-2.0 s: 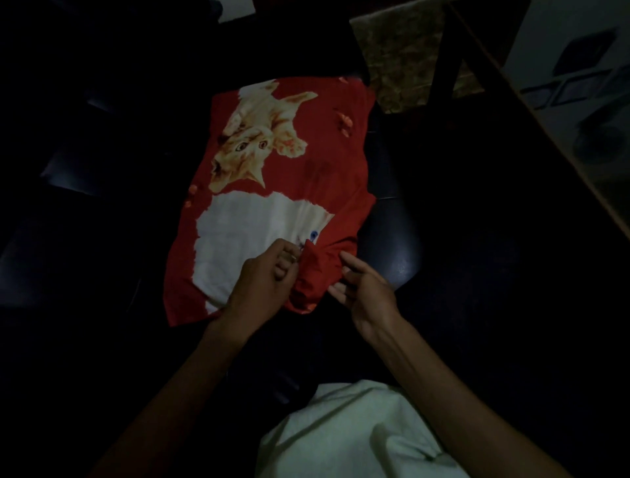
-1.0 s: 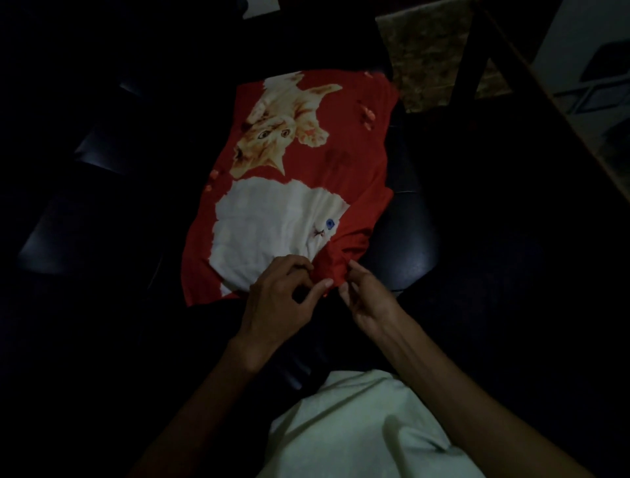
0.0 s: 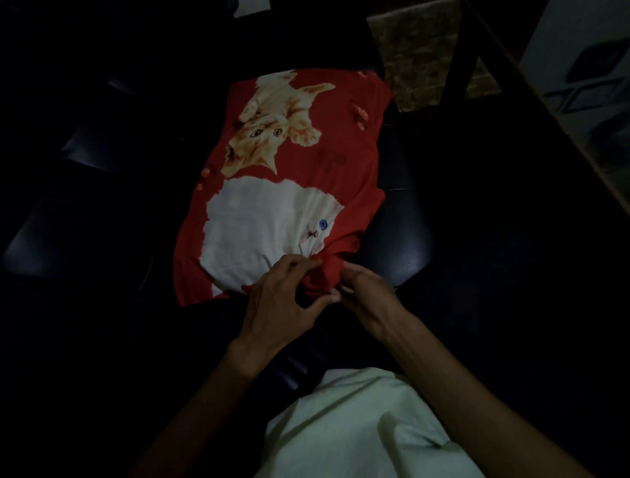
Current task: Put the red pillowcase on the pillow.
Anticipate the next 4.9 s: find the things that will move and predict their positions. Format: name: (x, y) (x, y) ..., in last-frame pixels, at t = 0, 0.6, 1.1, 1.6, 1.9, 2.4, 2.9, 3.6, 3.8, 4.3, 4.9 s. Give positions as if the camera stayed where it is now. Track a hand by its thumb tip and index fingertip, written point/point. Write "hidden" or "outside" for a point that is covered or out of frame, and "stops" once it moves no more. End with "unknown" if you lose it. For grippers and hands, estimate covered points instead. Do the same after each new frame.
pillow in red cat-print pillowcase: (285, 179) (286, 181) (285, 180) (286, 177) (286, 179) (294, 176) (298, 179) (313, 208) (313, 217) (307, 223) (308, 226)
left hand: (332, 294)/(316, 265) (323, 294)/(330, 270) (307, 231)/(306, 239) (347, 183)/(340, 185) (320, 173)/(323, 164) (334, 118)/(328, 122) (361, 107)/(351, 100) (391, 97)/(383, 86) (389, 97)/(379, 93) (393, 90)/(381, 82) (369, 74)/(365, 82)
right hand: (331, 274)/(328, 265) (338, 266)/(338, 268) (346, 273)/(340, 263) (356, 271)/(355, 261) (368, 268)/(374, 276) (342, 252)/(357, 243) (333, 177)/(351, 182) (368, 160)/(382, 163) (357, 153)/(371, 162) (355, 136)/(370, 153) (361, 150)/(370, 148)

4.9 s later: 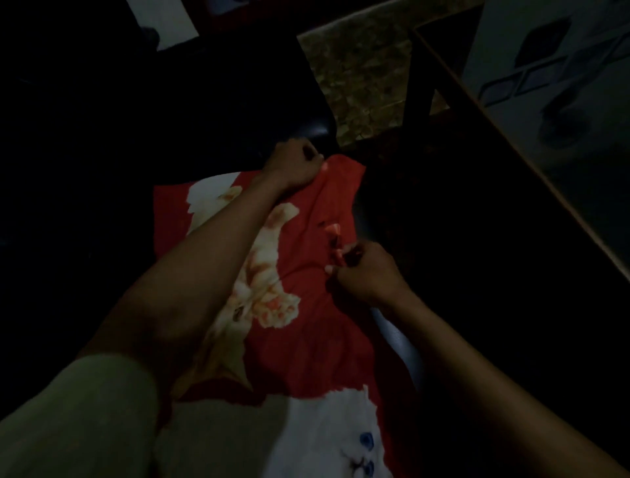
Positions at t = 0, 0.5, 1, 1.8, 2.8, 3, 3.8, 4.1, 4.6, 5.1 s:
pillow in red cat-print pillowcase: (276, 360) (276, 350) (267, 364) (270, 341) (251, 313) (239, 316) stops
left hand: (319, 156)/(315, 162) (201, 233)/(190, 215) (197, 301)/(180, 276) (263, 235)/(240, 212) (387, 461)/(339, 465) (378, 438)/(296, 455) (150, 387)/(133, 410) (158, 402)/(138, 449) (204, 417)/outside outside
right hand: (325, 268)/(335, 258) (252, 302)/(264, 250) (273, 315)/(307, 256) (314, 167)/(320, 169) (266, 260)/(241, 227) (244, 315)/(212, 294) (153, 331)/(155, 317) (150, 290)/(139, 265) (195, 311)/(172, 306) (196, 332)/(172, 319)

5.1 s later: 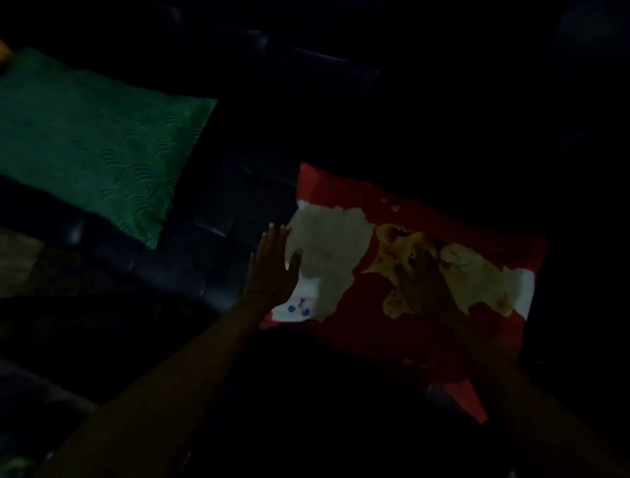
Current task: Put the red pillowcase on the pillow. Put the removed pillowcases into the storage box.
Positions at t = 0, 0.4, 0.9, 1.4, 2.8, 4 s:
left hand: (299, 249)/(282, 225) (148, 303)/(141, 294) outside outside outside outside
right hand: (393, 260)/(414, 243) (241, 274)/(257, 238) outside outside outside outside

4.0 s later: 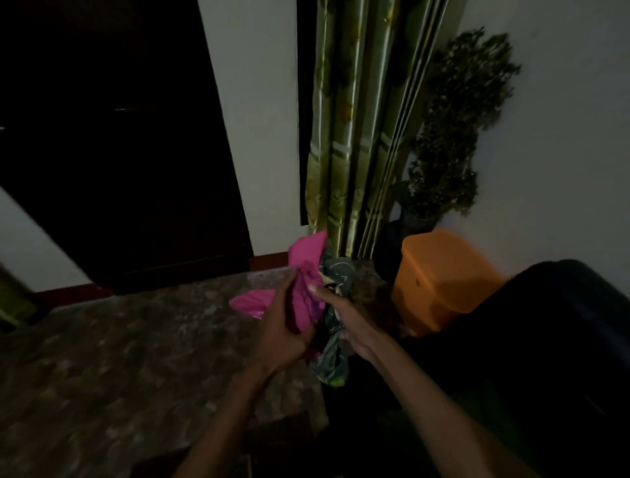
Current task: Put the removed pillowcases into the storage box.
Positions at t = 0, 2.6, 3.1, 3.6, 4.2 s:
orange perforated storage box lid: (453, 268) hidden hidden (483, 221) (460, 253)

